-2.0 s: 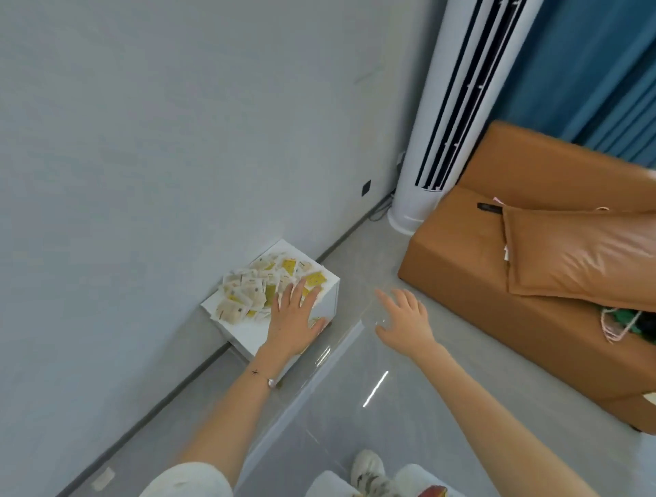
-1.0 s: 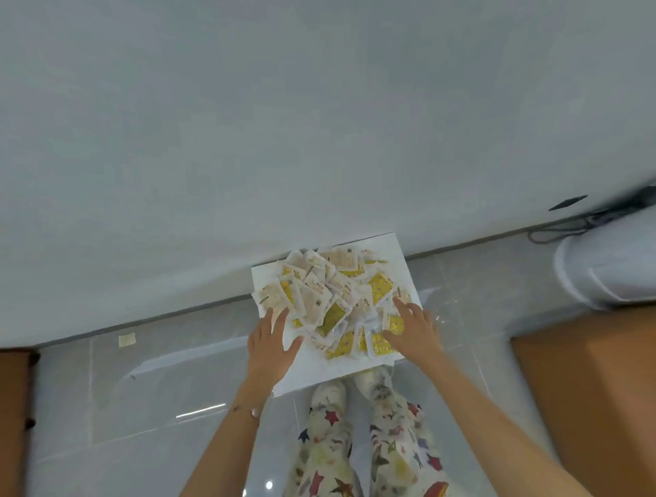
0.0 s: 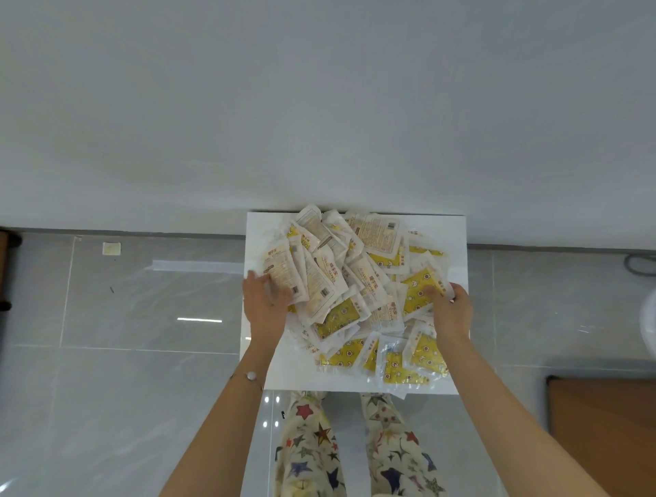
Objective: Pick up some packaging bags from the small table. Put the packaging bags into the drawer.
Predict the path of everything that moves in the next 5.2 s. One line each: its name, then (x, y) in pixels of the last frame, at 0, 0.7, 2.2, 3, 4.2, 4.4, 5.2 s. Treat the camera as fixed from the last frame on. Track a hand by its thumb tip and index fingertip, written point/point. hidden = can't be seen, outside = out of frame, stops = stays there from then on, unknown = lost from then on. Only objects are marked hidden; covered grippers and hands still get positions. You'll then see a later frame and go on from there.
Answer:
bunch of white printed packaging bags: (283, 272) (293, 276) outside hidden outside outside outside
bunch of yellow and white packaging bags: (420, 287) (427, 303) outside hidden hidden outside outside
left hand: (289, 288)/(271, 278) (299, 285)/(275, 274) outside unknown
right hand: (426, 289)/(432, 286) (425, 304)/(441, 296) (71, 493)/(82, 441) unknown

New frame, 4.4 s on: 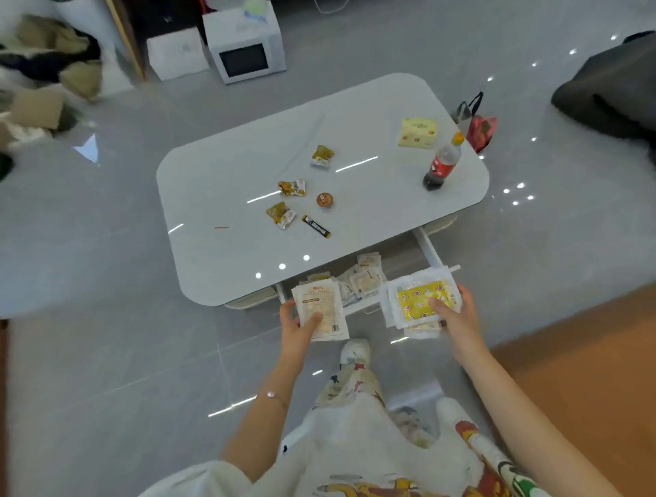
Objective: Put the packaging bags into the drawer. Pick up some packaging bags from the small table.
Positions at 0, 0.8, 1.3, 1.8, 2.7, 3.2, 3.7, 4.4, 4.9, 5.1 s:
bunch of white printed packaging bags: (321, 309) (330, 290) (324, 290) (324, 290) hidden hidden hidden hidden hidden hidden
bunch of yellow and white packaging bags: (422, 300) (365, 276) (363, 280) (363, 280) hidden hidden hidden hidden hidden hidden
left hand: (321, 316)/(299, 303) (329, 291)/(317, 286) (323, 272)/(305, 262) (305, 266)/(265, 250) outside outside outside outside outside outside
right hand: (425, 301)/(442, 285) (368, 279)/(367, 273) (367, 260)/(369, 242) (325, 232)/(306, 195) outside outside outside outside outside outside

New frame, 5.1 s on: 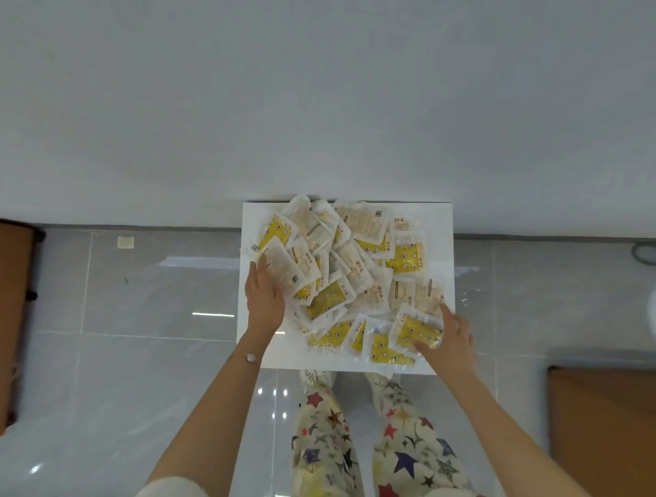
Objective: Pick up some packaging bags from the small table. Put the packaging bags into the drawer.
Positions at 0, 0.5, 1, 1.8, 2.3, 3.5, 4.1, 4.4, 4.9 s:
bunch of white printed packaging bags: (281, 266) (293, 271) (314, 289) (312, 298) (315, 302) (267, 289) outside outside outside
bunch of yellow and white packaging bags: (417, 331) (415, 327) (413, 311) (406, 302) (434, 290) (351, 287) (178, 384) outside outside
left hand: (272, 286)/(262, 257) (298, 274)/(277, 243) (324, 282)/(288, 263) (319, 294)/(285, 281) (316, 299)/(273, 279) (261, 290)/(253, 280) outside outside outside
right hand: (412, 340)/(444, 305) (412, 330)/(443, 295) (406, 320)/(431, 306) (393, 308)/(408, 299) (437, 291)/(447, 289) (357, 280)/(365, 264) (153, 389)/(182, 323) outside outside

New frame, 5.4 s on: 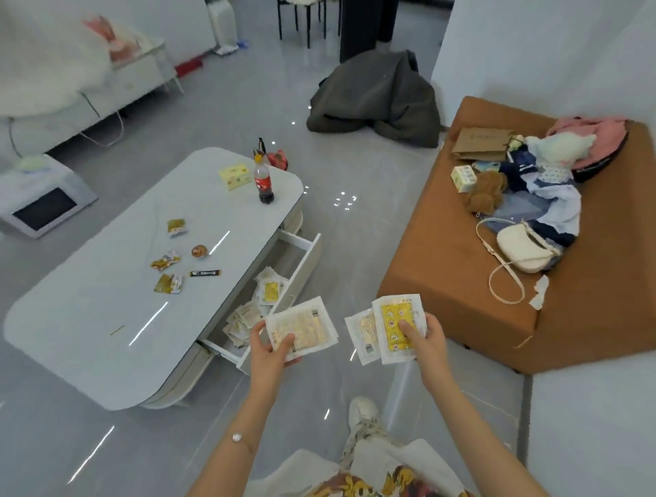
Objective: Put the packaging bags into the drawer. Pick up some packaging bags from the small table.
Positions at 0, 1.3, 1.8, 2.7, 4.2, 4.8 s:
bunch of white printed packaging bags: (301, 328) (240, 288) (255, 307) (233, 232) hidden hidden
bunch of yellow and white packaging bags: (391, 328) (290, 239) (283, 269) (254, 201) hidden hidden
left hand: (293, 337)/(271, 323) (239, 297)/(226, 301) (254, 311)/(239, 317) (181, 230)/(152, 240) unknown
right hand: (399, 322)/(407, 315) (286, 232)/(289, 232) (281, 265)/(284, 262) (189, 203)/(170, 191) unknown

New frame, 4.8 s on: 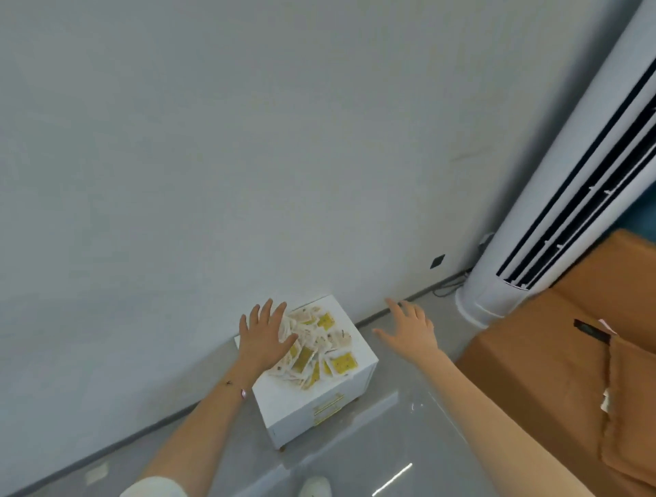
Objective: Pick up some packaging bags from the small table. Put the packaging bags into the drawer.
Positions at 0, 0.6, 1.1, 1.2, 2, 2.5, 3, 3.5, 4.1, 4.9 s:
bunch of white printed packaging bags: hidden hidden (275, 353) (275, 353) (296, 356) (293, 359) (295, 361) (276, 351) (189, 407) hidden
bunch of yellow and white packaging bags: (302, 359) (302, 359) (302, 359) (302, 359) (319, 347) (320, 346) (320, 347) (314, 334) (230, 336) outside
left hand: (300, 331)/(283, 301) (282, 311)/(264, 305) (287, 358)/(270, 356) (277, 360)/(263, 358) (293, 358)/(280, 360) (293, 362)/(282, 362) (285, 370)/(283, 369) (266, 357)/(264, 359) (182, 421)/(165, 439) unknown
right hand: (375, 326)/(390, 295) (340, 299)/(348, 282) (313, 340)/(322, 335) (309, 349)/(319, 348) (314, 346)/(319, 347) (306, 345)/(328, 339) (317, 346)/(325, 338) (323, 325)/(326, 318) (240, 321)/(239, 306) outside

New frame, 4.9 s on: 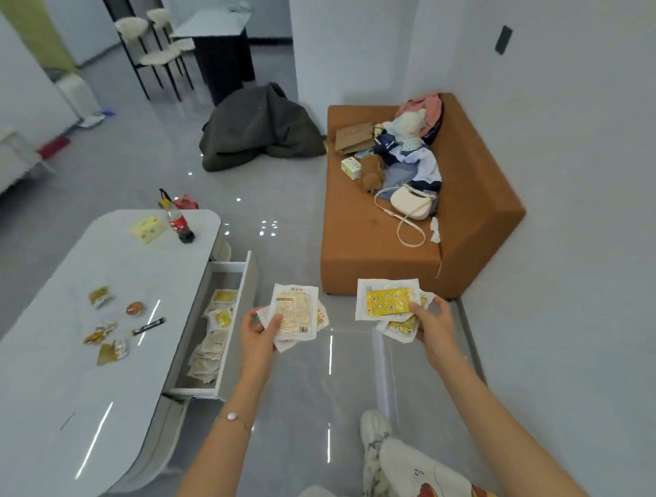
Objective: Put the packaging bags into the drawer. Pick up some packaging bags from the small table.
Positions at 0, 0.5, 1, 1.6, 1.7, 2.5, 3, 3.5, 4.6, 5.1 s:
bunch of white printed packaging bags: (293, 314) (250, 271) (188, 265) (174, 306) (183, 317) (198, 355) (195, 365) (195, 365) hidden hidden
bunch of yellow and white packaging bags: (390, 304) (321, 230) (235, 212) (200, 255) (204, 270) (208, 326) (197, 322) (197, 322) hidden hidden
left hand: (280, 317)/(268, 311) (240, 277)/(227, 280) (179, 273)/(168, 280) (169, 313)/(164, 322) (180, 324)/(175, 331) (198, 364)/(187, 373) (143, 322)/(121, 334) (99, 371)/(57, 409) outside outside
right hand: (409, 305)/(424, 295) (335, 223)/(341, 215) (245, 204)/(249, 196) (206, 244)/(204, 239) (208, 260)/(207, 255) (212, 313)/(206, 305) (152, 280)/(137, 279) (73, 328)/(20, 339) unknown

